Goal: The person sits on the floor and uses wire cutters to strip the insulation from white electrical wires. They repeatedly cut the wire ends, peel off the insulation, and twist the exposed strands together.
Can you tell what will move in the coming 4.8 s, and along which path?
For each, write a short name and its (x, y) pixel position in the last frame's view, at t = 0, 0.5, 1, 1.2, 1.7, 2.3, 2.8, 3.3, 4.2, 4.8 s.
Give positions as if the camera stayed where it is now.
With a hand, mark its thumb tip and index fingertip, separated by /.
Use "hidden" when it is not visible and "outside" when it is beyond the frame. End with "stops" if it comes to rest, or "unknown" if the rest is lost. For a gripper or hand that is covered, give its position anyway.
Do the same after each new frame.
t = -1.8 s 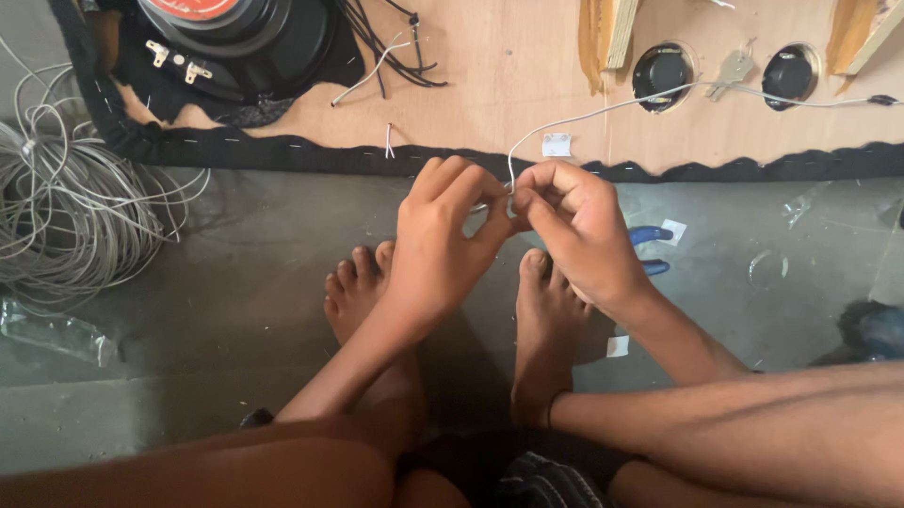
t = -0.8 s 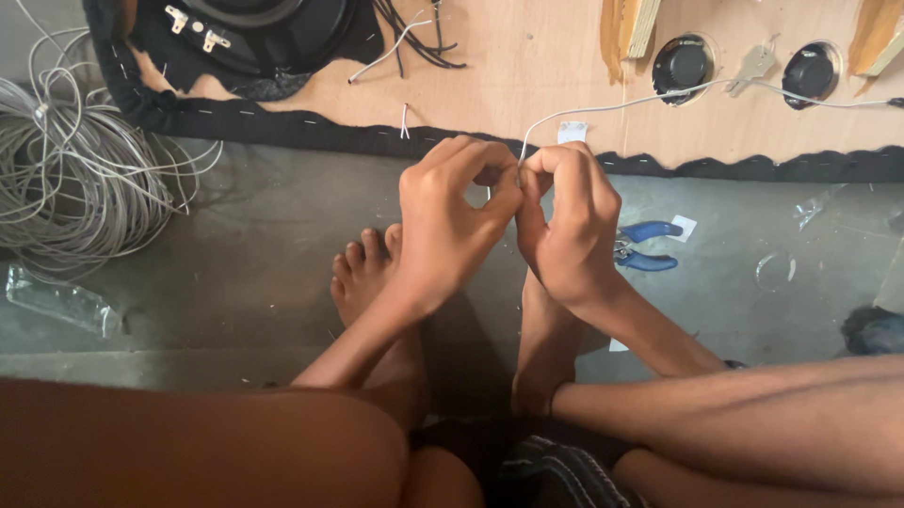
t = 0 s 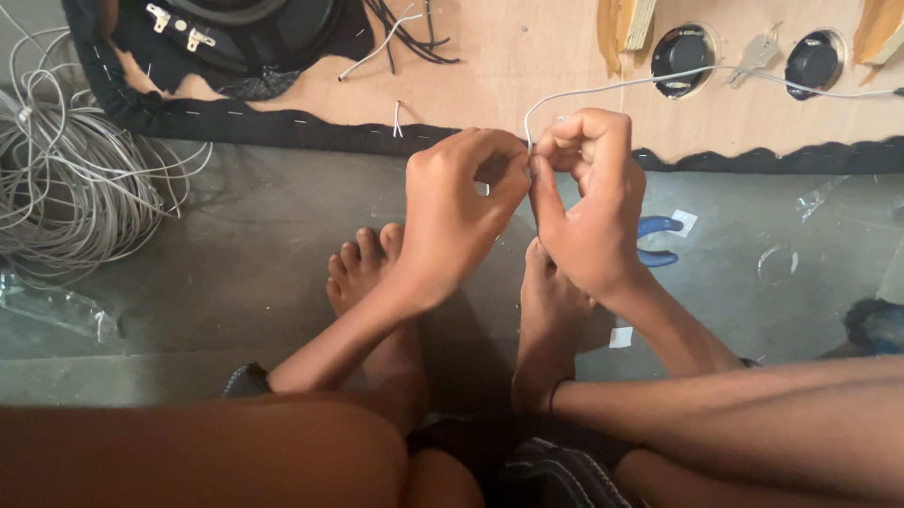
long white wire: (614, 86) (614, 99) (614, 116) (613, 114) (650, 99) (666, 98) (713, 94) (664, 88) (703, 110) (697, 114)
left hand: (524, 161)/(521, 153) (526, 178)/(521, 173) (526, 185)/(522, 177) (533, 179)/(522, 174) (525, 159)/(508, 147) (522, 131)/(527, 131) (543, 117)/(535, 114) (516, 129)/(505, 121) (533, 35)/(517, 37) (517, 27)/(501, 35)
right hand: (537, 158)/(559, 130) (531, 173)/(550, 133) (530, 186)/(546, 147) (539, 186)/(549, 145) (563, 154)/(580, 128) (551, 130)/(569, 108) (564, 113)/(577, 93) (534, 112)/(536, 96) (541, 55)/(543, 37) (520, 42)/(528, 32)

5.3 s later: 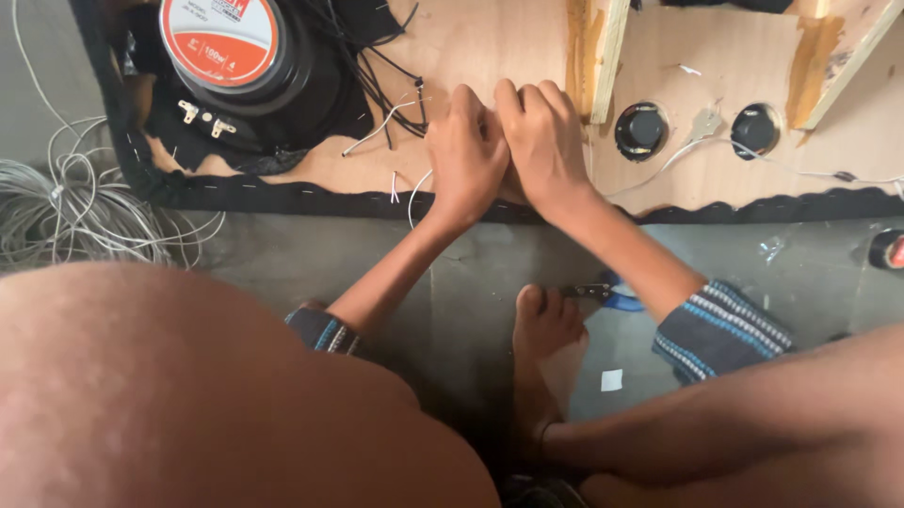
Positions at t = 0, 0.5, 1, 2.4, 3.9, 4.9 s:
long white wire: (643, 183) (647, 177) (662, 159) (665, 155) (661, 159) (656, 172)
left hand: (493, 113)/(479, 121) (495, 113)/(489, 118) (495, 122)/(501, 126) (507, 142)/(505, 136) (523, 153)/(514, 156) (511, 100)/(502, 116)
right hand: (506, 122)/(509, 113) (544, 108)/(544, 91) (545, 122)/(550, 94) (539, 151)/(545, 141) (541, 151)/(548, 141) (512, 113)/(535, 113)

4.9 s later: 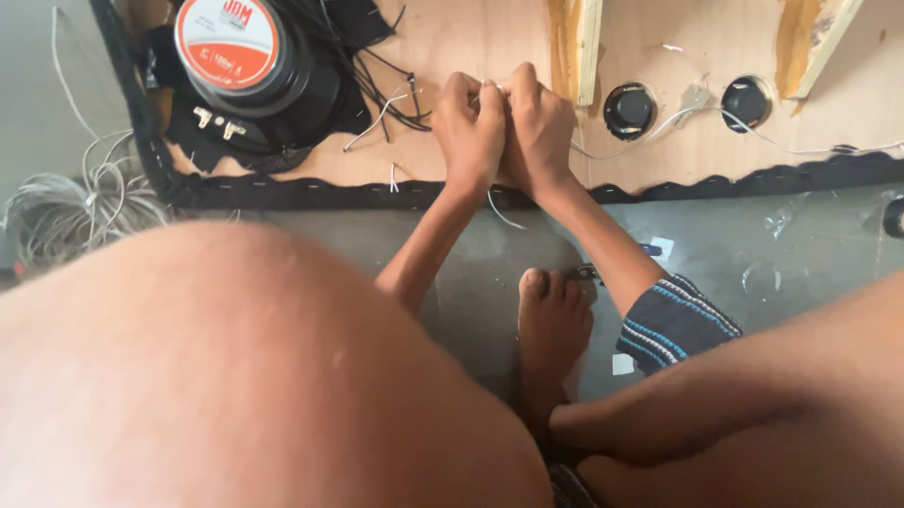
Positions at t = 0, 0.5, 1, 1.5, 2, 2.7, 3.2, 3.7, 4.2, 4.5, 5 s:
long white wire: (636, 145) (637, 148) (635, 150) (639, 161) (633, 150) (619, 150) (614, 144) (617, 143) (623, 135) (532, 177) (518, 162)
left hand: (488, 88)/(482, 105) (488, 93)/(485, 107) (490, 94)/(486, 109) (496, 89)/(491, 106) (494, 101)/(493, 117) (495, 103)/(498, 129) (482, 89)/(476, 124) (485, 83)/(478, 113) (478, 85)/(483, 113) (469, 87)/(485, 118) (439, 108)/(451, 112)
right hand: (488, 99)/(509, 97) (494, 99)/(519, 103) (494, 101)/(520, 102) (506, 98)/(526, 100) (509, 110)/(507, 100) (500, 108)/(497, 99) (484, 101)/(493, 95) (491, 94)/(499, 94) (503, 94)/(504, 92) (510, 103)/(507, 93) (501, 112)/(501, 102)

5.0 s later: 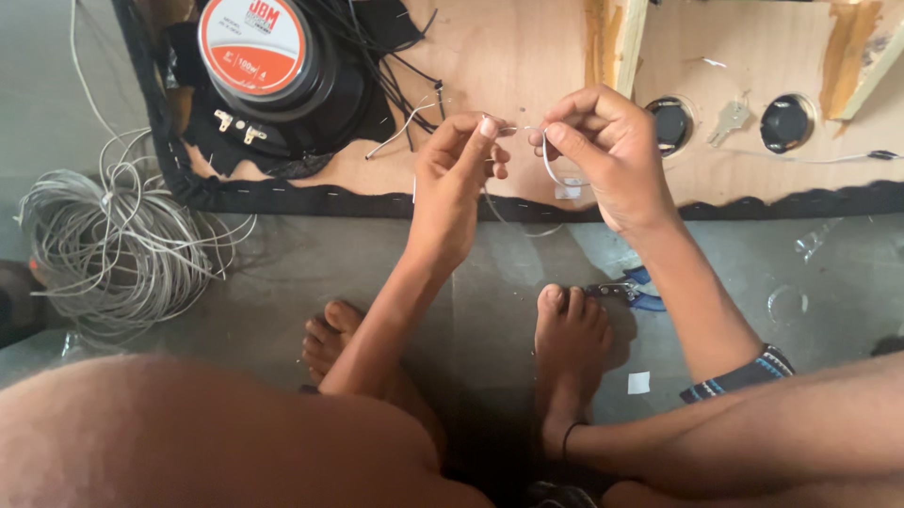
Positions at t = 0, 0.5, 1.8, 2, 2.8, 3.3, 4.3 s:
blue-handled wire cutters: (633, 291) (633, 291) (637, 283) (628, 275) (637, 188) (631, 198) (763, 214)
long white wire: (568, 183) (685, 167) (710, 157) (709, 170) (697, 130) (686, 146) (720, 164)
left hand: (488, 123)/(498, 127) (552, 146)/(534, 133) (620, 163)/(612, 157) (622, 171)/(614, 151) (602, 143)/(611, 144) (604, 158)/(606, 160) (627, 209)/(595, 163)
right hand: (553, 129)/(553, 119) (567, 147)/(571, 144) (653, 311)/(633, 262) (648, 299)/(634, 261) (615, 219)/(610, 163) (615, 219)/(612, 196) (737, 221)/(754, 189)

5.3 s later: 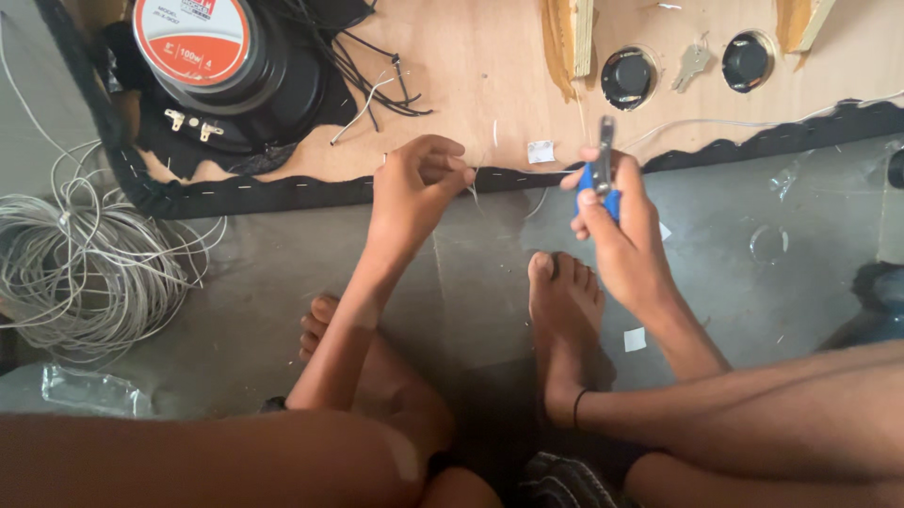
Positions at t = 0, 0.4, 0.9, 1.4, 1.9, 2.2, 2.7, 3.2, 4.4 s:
blue-handled wire cutters: (602, 176) (487, 167) (515, 161) (558, 146) (591, 160) (571, 167) (562, 170) (561, 179) (623, 293)
long white wire: (657, 130) (638, 137) (641, 136) (659, 131) (662, 134) (653, 132) (647, 137) (646, 136) (489, 132)
left hand: (466, 171)/(458, 150) (448, 175)/(448, 182) (482, 157)/(473, 155) (512, 124)/(509, 126) (516, 116)/(516, 115) (530, 133)/(530, 137) (530, 137)/(528, 144) (542, 170)/(510, 152) (374, 107)/(383, 110)
right hand: (585, 194)/(584, 156) (476, 179)/(489, 154) (492, 176)/(483, 153) (526, 149)/(530, 143) (569, 170)/(563, 124) (561, 184)/(550, 122) (552, 184)/(557, 157) (560, 190)/(562, 177) (618, 295)/(644, 252)

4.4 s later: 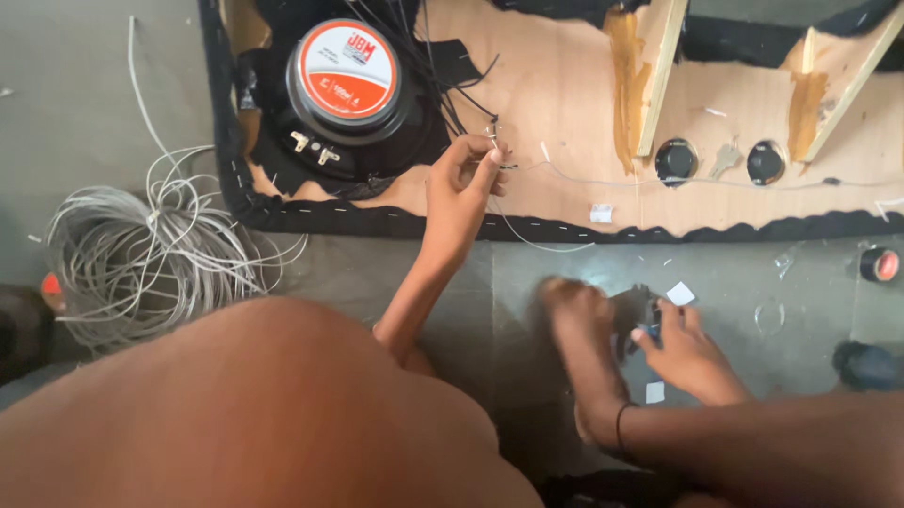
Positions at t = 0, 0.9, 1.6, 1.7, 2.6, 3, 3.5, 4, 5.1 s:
long white wire: (593, 181) (637, 168) (646, 173) (635, 177) (625, 177) (501, 149) stops
left hand: (497, 147)/(499, 150) (495, 150)/(498, 156) (507, 157)/(511, 161) (507, 156)/(510, 157) (500, 162)/(507, 161) (495, 160)/(501, 163) (507, 168)/(511, 169) (506, 169)/(507, 166) (500, 166)/(504, 163)
right hand: (641, 326)/(661, 292) (510, 130)/(511, 120) (515, 134)/(523, 126) (515, 140)/(521, 133) (520, 151)/(521, 146) (529, 149)/(514, 138) (525, 169)/(522, 155) (519, 164)/(525, 164) (520, 176)/(519, 166)

